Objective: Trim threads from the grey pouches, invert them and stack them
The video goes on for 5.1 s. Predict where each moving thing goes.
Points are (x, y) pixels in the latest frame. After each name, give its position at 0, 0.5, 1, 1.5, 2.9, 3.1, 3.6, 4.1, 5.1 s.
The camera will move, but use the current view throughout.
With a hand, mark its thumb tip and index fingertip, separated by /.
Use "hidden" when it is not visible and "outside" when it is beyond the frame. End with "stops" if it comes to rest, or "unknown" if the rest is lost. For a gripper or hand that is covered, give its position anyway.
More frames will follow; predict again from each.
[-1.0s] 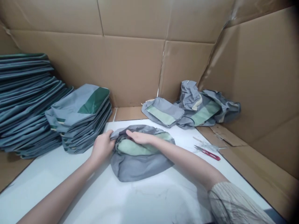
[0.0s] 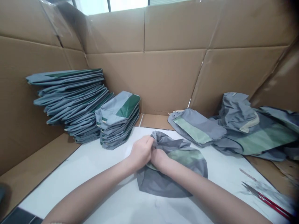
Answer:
grey and green zip pouch: (172, 165) (171, 161) (172, 153) (176, 156) (179, 158) (179, 158) (176, 158) (175, 146) (174, 146)
left hand: (148, 147)/(153, 145) (153, 135)/(148, 134) (149, 131)/(147, 131) (154, 141)/(155, 138) (155, 131)/(152, 133) (155, 134)/(152, 135) (150, 136)/(149, 134) (187, 175)/(194, 161) (187, 160)/(192, 148)
right hand: (149, 156)/(146, 153) (150, 156)/(145, 143) (152, 148)/(153, 133) (163, 135)/(162, 129) (202, 155)/(194, 140) (201, 142)/(205, 141) (213, 167)/(200, 154) (213, 156)/(215, 154) (213, 153)/(208, 147)

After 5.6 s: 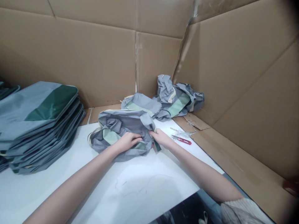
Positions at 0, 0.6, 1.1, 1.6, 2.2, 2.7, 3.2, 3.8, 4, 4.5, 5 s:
grey and green zip pouch: (122, 133) (122, 126) (121, 120) (124, 119) (129, 121) (129, 114) (126, 121) (126, 119) (131, 116) (132, 119) (140, 125)
left hand: (143, 142)/(144, 139) (139, 127)/(140, 124) (138, 122)/(139, 116) (139, 119)/(135, 115) (142, 125)/(138, 120) (145, 121)/(142, 118) (143, 122)/(139, 119) (145, 118)/(142, 114) (146, 124)/(143, 119) (145, 125)/(142, 121) (127, 150)/(126, 137)
right hand: (147, 131)/(147, 137) (141, 126)/(142, 124) (140, 126)/(140, 121) (137, 133)/(141, 129) (156, 120)/(156, 118) (154, 126)/(155, 124) (151, 126)/(156, 125) (153, 125)/(152, 129) (155, 128)/(156, 130) (161, 125)/(167, 127) (164, 120)/(168, 114)

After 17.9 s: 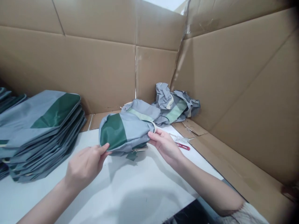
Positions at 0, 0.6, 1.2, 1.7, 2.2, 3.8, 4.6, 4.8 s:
grey and green zip pouch: (127, 134) (132, 145) (125, 156) (129, 150) (123, 150) (116, 151) (121, 134) (116, 139)
left hand: (106, 151)/(106, 147) (118, 183)/(122, 179) (100, 145)/(105, 133) (102, 140)/(115, 139) (95, 182)/(109, 177) unknown
right hand: (150, 133)/(147, 131) (153, 129)/(152, 135) (141, 136)/(156, 135) (146, 121)/(156, 127) (146, 160)/(154, 153) (139, 149)/(139, 130) (153, 120)/(154, 122) (152, 122)/(147, 118)

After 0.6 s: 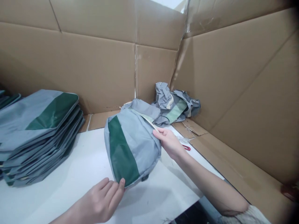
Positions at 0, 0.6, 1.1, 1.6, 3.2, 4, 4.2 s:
grey and green zip pouch: (132, 147) (126, 159) (130, 153) (123, 152) (116, 153) (121, 135) (116, 141)
left hand: (118, 187)/(123, 182) (99, 148)/(104, 135) (102, 143)/(115, 141) (94, 186)/(109, 180) unknown
right hand: (154, 130)/(153, 136) (142, 138)/(157, 136) (147, 122)/(156, 128) (147, 162)/(154, 154) (139, 150)/(139, 131) (154, 121)/(155, 123) (153, 123)/(148, 118)

